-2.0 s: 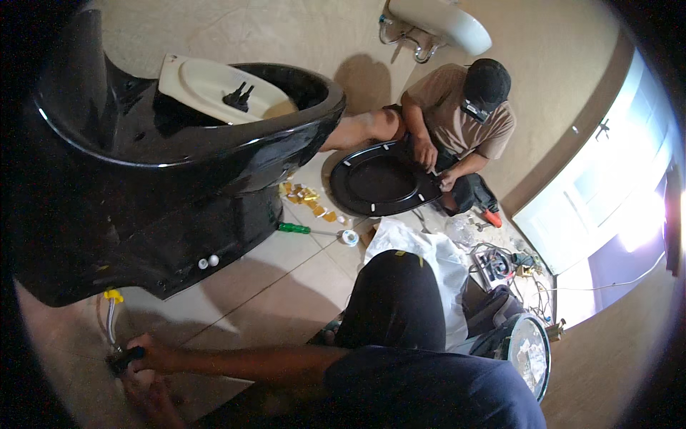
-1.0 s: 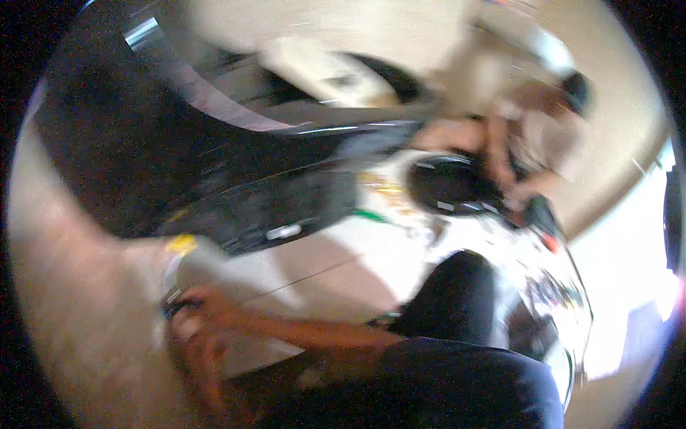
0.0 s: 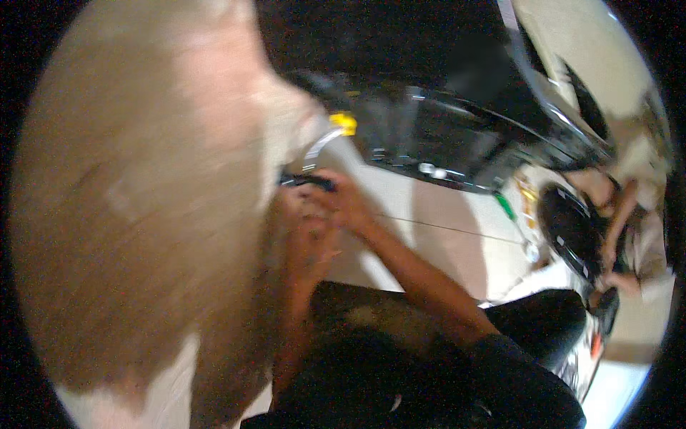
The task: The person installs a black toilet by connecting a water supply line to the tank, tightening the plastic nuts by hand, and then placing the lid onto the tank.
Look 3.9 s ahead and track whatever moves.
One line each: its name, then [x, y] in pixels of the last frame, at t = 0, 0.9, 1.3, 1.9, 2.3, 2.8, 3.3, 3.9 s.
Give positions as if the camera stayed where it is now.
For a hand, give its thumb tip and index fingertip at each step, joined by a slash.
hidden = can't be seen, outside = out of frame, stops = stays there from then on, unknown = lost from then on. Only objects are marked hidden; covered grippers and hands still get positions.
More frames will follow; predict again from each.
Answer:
yellow plastic hose nut tightener: [343, 123] [343, 123] [343, 123] [343, 123] [343, 123] [283, 136] [261, 143] hidden
left hand: [315, 229]/[263, 206] [269, 225]/[224, 205] [274, 234]/[227, 213] [293, 233]/[238, 207] [280, 244]/[232, 218] [246, 352]/[225, 315] [404, 408]/[377, 354] [405, 425]/[387, 368]
right hand: [289, 198]/[291, 190] [237, 221]/[237, 194] [259, 204]/[262, 196] [261, 203]/[265, 199] [267, 212]/[269, 196] [302, 130]/[286, 137] [275, 145]/[273, 150] [287, 131]/[282, 127]

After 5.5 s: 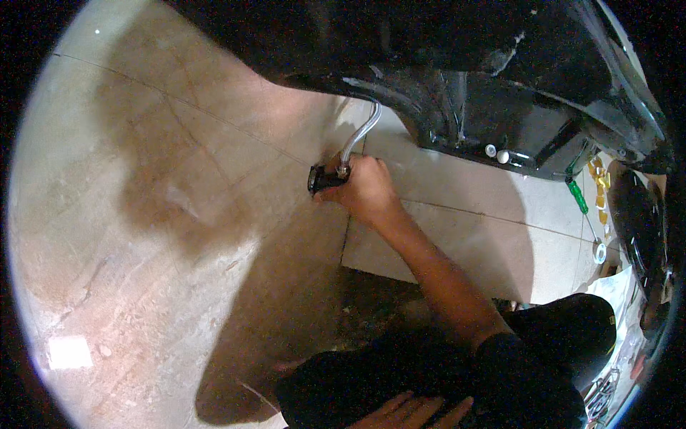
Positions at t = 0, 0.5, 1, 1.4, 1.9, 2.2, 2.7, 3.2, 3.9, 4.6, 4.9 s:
white domed bolt cap: [503, 157] [503, 157] [503, 157] [503, 157] [503, 157] [503, 157] [498, 153] [488, 152] [495, 151] hidden hidden
white plastic bolt cap base: [491, 150] [491, 150] [491, 150] [491, 150] [491, 150] [491, 150] [491, 150] [496, 159] [503, 172] hidden hidden
left hand: outside/[464, 401] [416, 409]/[419, 355] [311, 203]/[315, 170] [316, 175]/[305, 178] [324, 184]/[319, 155] [402, 336]/[379, 287] [449, 396]/[447, 342] [455, 409]/[459, 352] [456, 418]/[475, 361] [506, 283]/[496, 248] [504, 240]/[490, 220]
right hand: [319, 200]/[333, 180] [343, 191]/[349, 167] [379, 149]/[377, 148] [406, 139]/[403, 142] [433, 126]/[429, 128] [489, 155]/[505, 153] [488, 158]/[504, 157] [477, 158]/[496, 156] [490, 166]/[500, 159] [475, 194]/[493, 180] [478, 196]/[506, 174]

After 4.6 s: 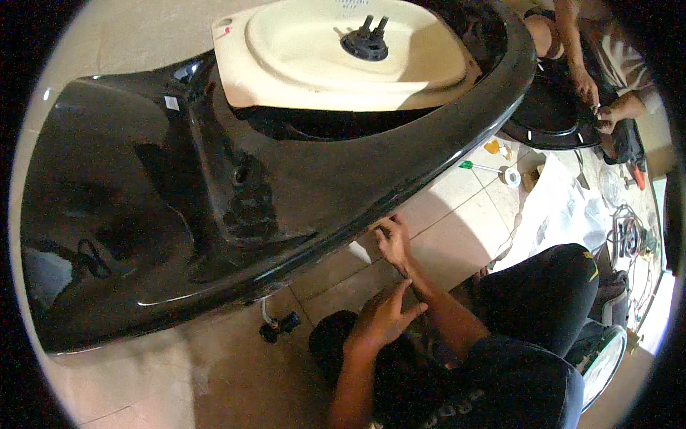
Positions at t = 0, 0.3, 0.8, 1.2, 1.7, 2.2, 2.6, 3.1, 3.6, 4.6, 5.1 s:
white plastic bolt cap base: hidden hidden hidden [379, 220] [388, 211] [397, 203] [404, 195] hidden hidden hidden hidden
left hand: [423, 306]/[405, 281] [405, 272]/[390, 259] [390, 266]/[372, 255] [356, 215]/[349, 207] [350, 209]/[340, 201] [351, 209]/[339, 199] [351, 214]/[335, 205] [357, 205]/[343, 209] [365, 224]/[353, 220] [349, 216]/[342, 209] [349, 215]/[344, 210]
right hand: [373, 235]/[377, 212] [375, 235]/[380, 204] [375, 209]/[377, 191] [378, 230]/[382, 198] [369, 236]/[380, 203] [397, 216]/[421, 189] [389, 223]/[409, 189] [418, 254]/[424, 245] [594, 287]/[591, 282] [539, 269]/[545, 259] [535, 264]/[542, 252]

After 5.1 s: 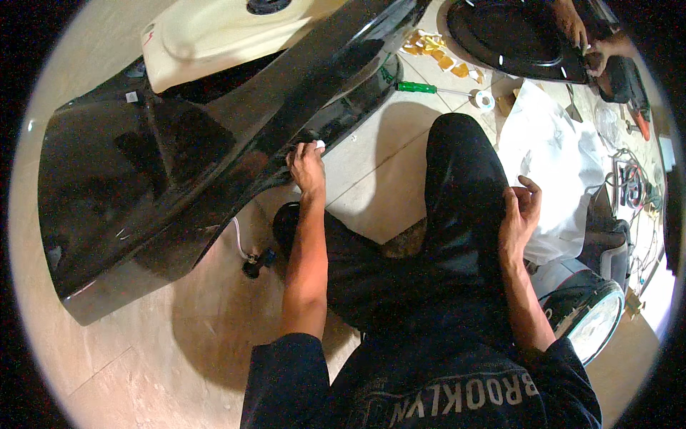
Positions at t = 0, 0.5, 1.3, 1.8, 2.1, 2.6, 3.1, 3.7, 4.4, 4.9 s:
left hand: [319, 148]/[314, 143] [327, 150]/[309, 143] [322, 146]/[313, 150] [322, 146]/[313, 151] [327, 149]/[301, 154] [324, 141]/[298, 156] [322, 174]/[303, 168] [392, 128]/[369, 136] [416, 170]/[402, 178] [382, 191]/[380, 192]
right hand: [511, 190]/[519, 179] [511, 190]/[522, 178] [511, 186]/[520, 174] [506, 184]/[516, 171] [509, 187]/[519, 174] [508, 186]/[519, 173] [506, 185]/[517, 171] [508, 185]/[519, 172] [512, 182]/[522, 168] [518, 155]/[514, 158]

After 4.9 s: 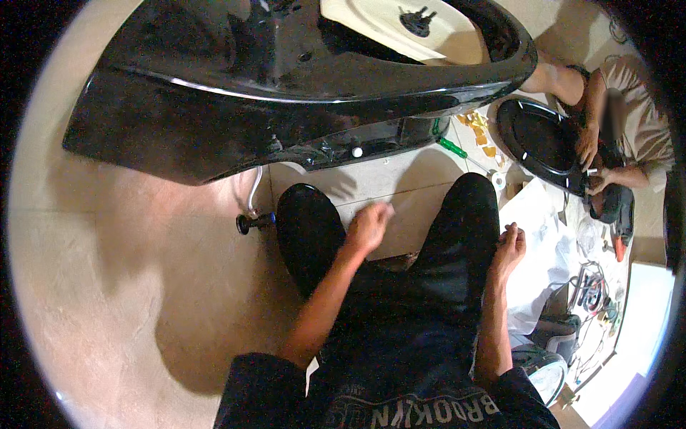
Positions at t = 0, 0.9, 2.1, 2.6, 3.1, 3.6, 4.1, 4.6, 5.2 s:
white domed bolt cap: [357, 152] [356, 154] [341, 152] [318, 166] [312, 170] [313, 172] [334, 160] [354, 154] [357, 154]
left hand: [393, 213]/[389, 215] [366, 156]/[346, 152] [348, 154]/[341, 150] [319, 171]/[310, 168] [316, 175]/[310, 173] [319, 175]/[313, 172] [342, 161]/[335, 159] [350, 153]/[345, 152] [354, 157]/[349, 153]
right hand: [511, 226]/[506, 228] [506, 227]/[517, 220] [401, 203]/[408, 173] [343, 181]/[342, 178] [355, 157]/[376, 153] [372, 157]/[378, 152] [370, 181]/[373, 167] [489, 228]/[489, 226] [501, 232]/[501, 230]

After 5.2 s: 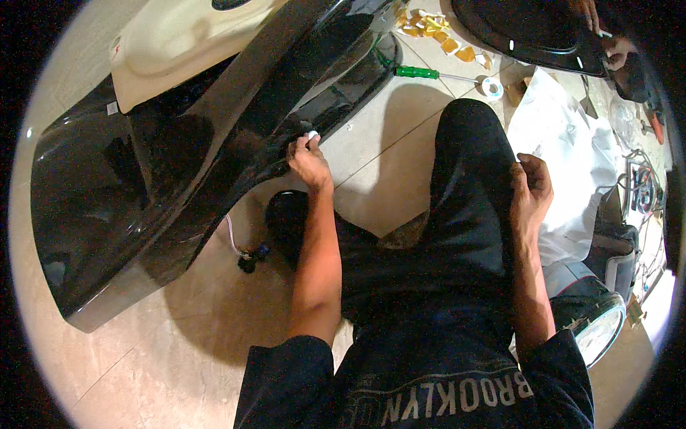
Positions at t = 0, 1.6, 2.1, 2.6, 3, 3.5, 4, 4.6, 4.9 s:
green-handled screwdriver: [432, 74] [403, 96] hidden hidden hidden hidden hidden hidden hidden
left hand: [316, 136]/[308, 135] [324, 142]/[305, 143] [334, 142]/[315, 144] [335, 143]/[317, 145] [338, 139]/[320, 142] [333, 142]/[316, 145] [330, 142]/[312, 145] [338, 135]/[321, 139] [333, 141]/[317, 146]
right hand: [517, 166]/[517, 161] [416, 96]/[405, 84] [358, 143]/[352, 135] [367, 148]/[353, 131] [370, 142]/[358, 123] [362, 152]/[352, 135] [363, 158]/[361, 150] [361, 161]/[356, 146] [349, 165]/[343, 147]

